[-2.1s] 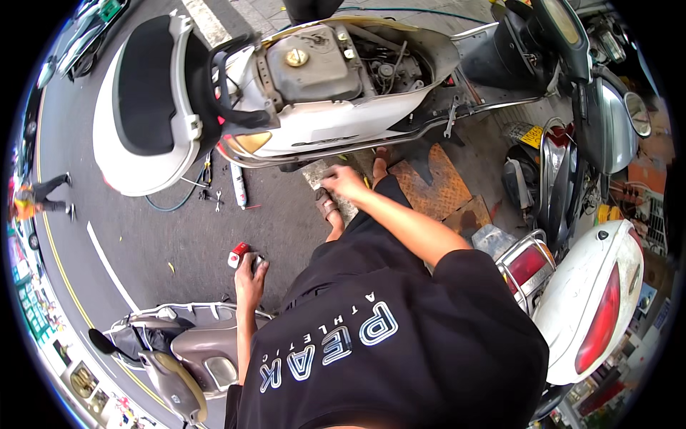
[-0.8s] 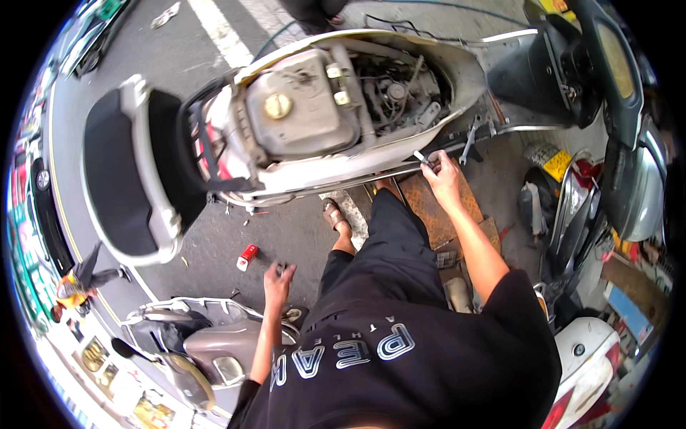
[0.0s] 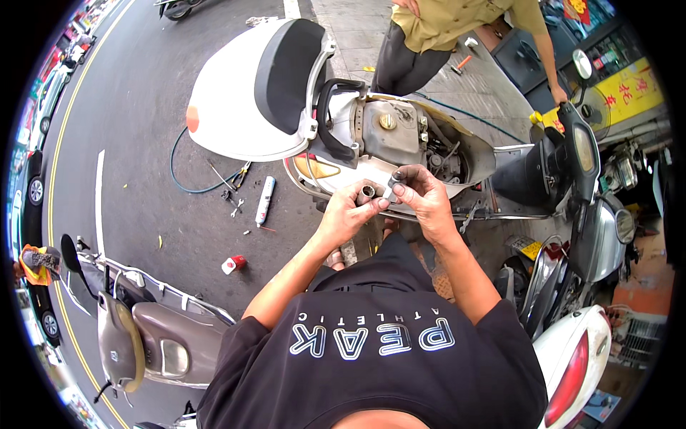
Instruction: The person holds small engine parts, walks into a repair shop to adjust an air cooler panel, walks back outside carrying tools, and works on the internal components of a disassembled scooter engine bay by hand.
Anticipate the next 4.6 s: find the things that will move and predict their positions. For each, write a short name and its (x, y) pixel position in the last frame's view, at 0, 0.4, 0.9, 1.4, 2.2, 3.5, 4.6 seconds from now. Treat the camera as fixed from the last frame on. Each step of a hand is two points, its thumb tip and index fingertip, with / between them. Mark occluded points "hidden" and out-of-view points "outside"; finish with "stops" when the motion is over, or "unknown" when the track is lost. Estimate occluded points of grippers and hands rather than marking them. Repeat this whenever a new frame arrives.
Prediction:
spark plug with white ceramic end: (392, 188) (383, 186) (389, 187) (360, 176) (301, 199) (409, 193) (292, 217)
metal spark plug socket: (366, 194) (360, 195) (366, 194) (337, 193) (298, 221) (388, 197) hidden
left hand: (386, 203)/(381, 197) (380, 202)/(374, 196) (385, 201)/(379, 196) (347, 193)/(346, 185) (300, 214)/(305, 208) (396, 201)/(393, 195) (290, 221)/(287, 221)
right hand: (398, 187)/(397, 175) (393, 180)/(388, 174) (401, 182)/(392, 174) (372, 172)/(359, 163) (313, 197)/(303, 178) (415, 201)/(416, 191) (296, 219)/(298, 214)

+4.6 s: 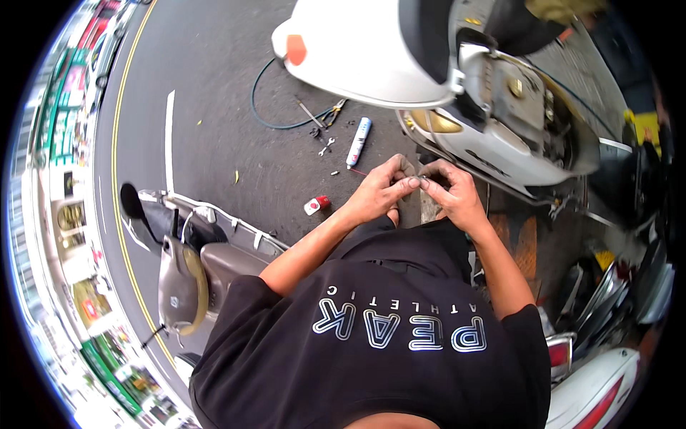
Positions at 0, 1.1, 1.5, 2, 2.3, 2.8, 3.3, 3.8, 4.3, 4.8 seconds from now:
spark plug with white ceramic end: (419, 179) (294, 193) (274, 199) (311, 204) (316, 205) (271, 179) (174, 156) (199, 161) (381, 236) (452, 265)
metal spark plug socket: hidden (294, 200) (273, 203) hidden hidden hidden (174, 162) (193, 172) (352, 234) (432, 262)
yellow and blue handled pliers: (333, 112) (333, 112) (333, 112) (333, 112) (336, 114) (280, 128) (176, 152) (217, 168) (428, 214) (478, 243)
left hand: (417, 183)/(410, 181) (294, 195)/(300, 190) (274, 198)/(279, 194) (312, 202)/(316, 203) (316, 202)/(319, 204) (269, 176)/(276, 179) (173, 158)/(177, 149) (205, 173)/(201, 155) (386, 261)/(375, 226) (444, 274)/(449, 254)
right hand: (425, 183)/(425, 176) (325, 171)/(328, 172) (350, 154)/(355, 156) (342, 135)/(346, 131) (339, 125)/(343, 124) (305, 142)/(306, 139) (210, 162)/(214, 151) (251, 182)/(243, 158) (414, 219)/(412, 177) (451, 233)/(457, 204)

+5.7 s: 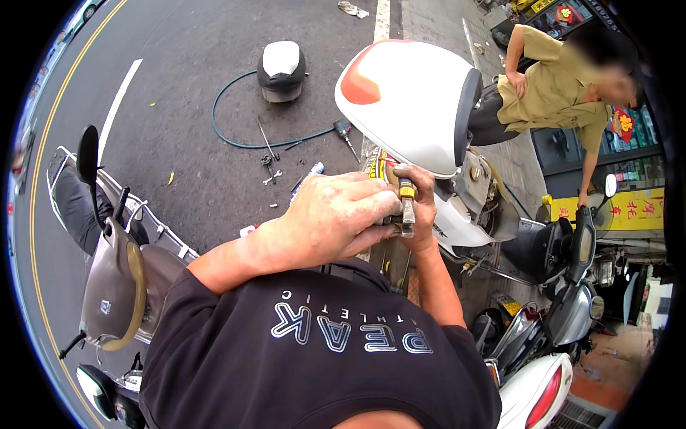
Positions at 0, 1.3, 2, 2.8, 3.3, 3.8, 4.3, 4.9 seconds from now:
spark plug with white ceramic end: (394, 220) (352, 148) (351, 156) (380, 180) (385, 169) (386, 177) (382, 175) (431, 171)
metal spark plug socket: hidden (328, 172) (345, 178) (407, 179) (497, 192) (409, 189) (408, 185) (408, 180)
yellow and blue handled pliers: (407, 203) (364, 186) (342, 223) stops
left hand: (383, 231)/(389, 210) (345, 138)/(358, 154) (349, 158)/(358, 156) (375, 176)/(385, 177) (368, 171)/(372, 170) (362, 166)/(374, 173) (361, 170)/(368, 167) (323, 113)/(367, 128)
right hand: (379, 202)/(384, 184) (372, 207)/(380, 194) (372, 215)/(377, 207) (416, 176)/(419, 168) (522, 193)/(505, 188) (392, 179)/(393, 176) (391, 178)/(389, 177) (409, 168)/(409, 156)

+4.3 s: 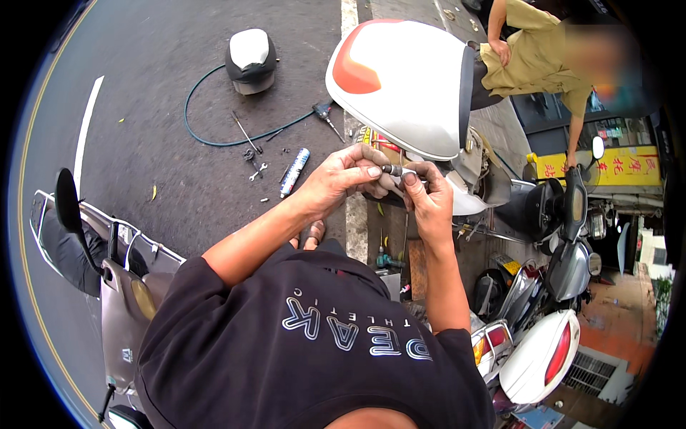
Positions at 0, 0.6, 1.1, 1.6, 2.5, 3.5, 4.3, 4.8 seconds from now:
spark plug with white ceramic end: (398, 172) (453, 168) (345, 112) (262, 47) (236, 14) outside hidden hidden
left hand: (377, 170)/(383, 165) (326, 110)/(370, 119) (299, 95)/(335, 93) (252, 47)/(257, 47) (236, 11)/(235, 13) outside outside (485, 2)/(483, 3)
right hand: (407, 174)/(403, 171) (431, 167)/(429, 153) (358, 110)/(358, 119) (272, 42)/(272, 55) (307, 41)/(308, 45) (406, 45)/(406, 45) (467, 31)/(467, 32) (481, 44)/(479, 45)

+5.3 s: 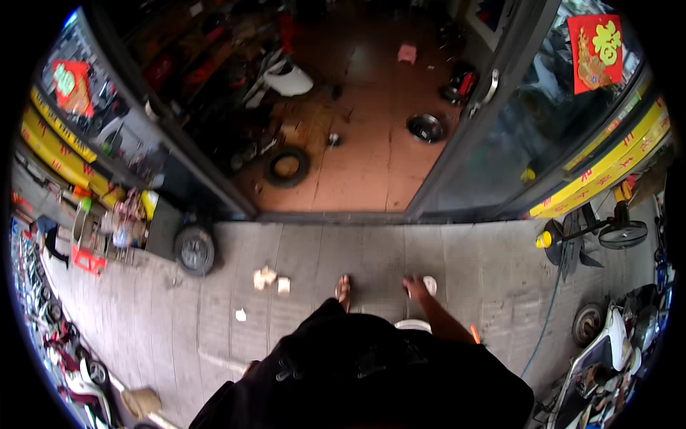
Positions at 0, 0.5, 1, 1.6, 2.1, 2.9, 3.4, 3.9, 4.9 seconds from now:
spark plug with white ceramic end: hidden hidden hidden (390, 37) (401, 29) hidden hidden hidden hidden
small blue and white box: hidden (419, 63) (419, 63) (419, 63) (419, 63) (419, 63) (419, 63) (420, 74) (403, 25)
left hand: (268, 358)/(267, 361) (307, 157)/(310, 163) (311, 140)/(310, 143) (390, 36)/(390, 38) (404, 27)/(404, 29) (386, 37)/(385, 39) (382, 32)/(379, 34) (391, 28)/(390, 29) (401, 1)/(400, 3)
right hand: (398, 282)/(399, 284) (420, 256)/(420, 258) (412, 159)/(411, 161) (399, 47)/(399, 50) (409, 32)/(408, 35) (483, 34)/(482, 35) (423, 67)/(423, 68) (412, 75)/(412, 77) (425, 30)/(427, 31)

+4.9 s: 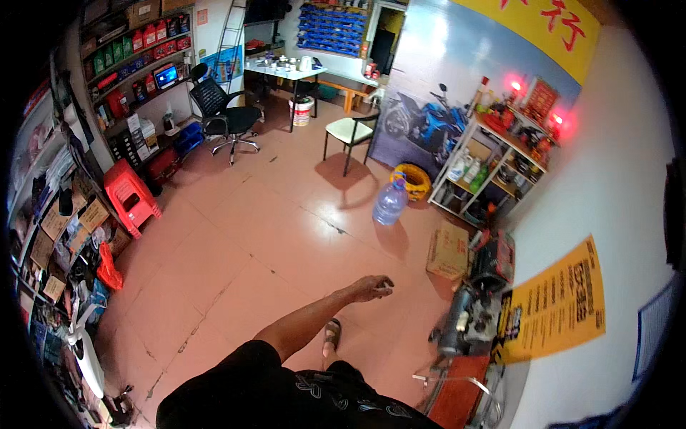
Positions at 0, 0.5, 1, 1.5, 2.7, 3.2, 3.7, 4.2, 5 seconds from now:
small blue and white box: (365, 336) (394, 243) (351, 210) (340, 145) hidden hidden (306, 99) (299, 95) (261, 127)
left hand: (386, 293)/(384, 288) (180, 289)/(184, 297) (235, 166)/(235, 170) (240, 155)/(239, 159) (392, 63)/(397, 62) (407, 65)/(414, 66) (364, 91)/(367, 93) (301, 93)/(300, 98) (264, 128)/(265, 134)
right hand: (397, 403)/(404, 404) (388, 240)/(393, 245) (348, 208)/(352, 210) (342, 142)/(343, 147) (312, 120)/(310, 123) (298, 107)/(296, 109) (301, 104)/(298, 107) (299, 94)/(297, 100) (261, 125)/(256, 132)

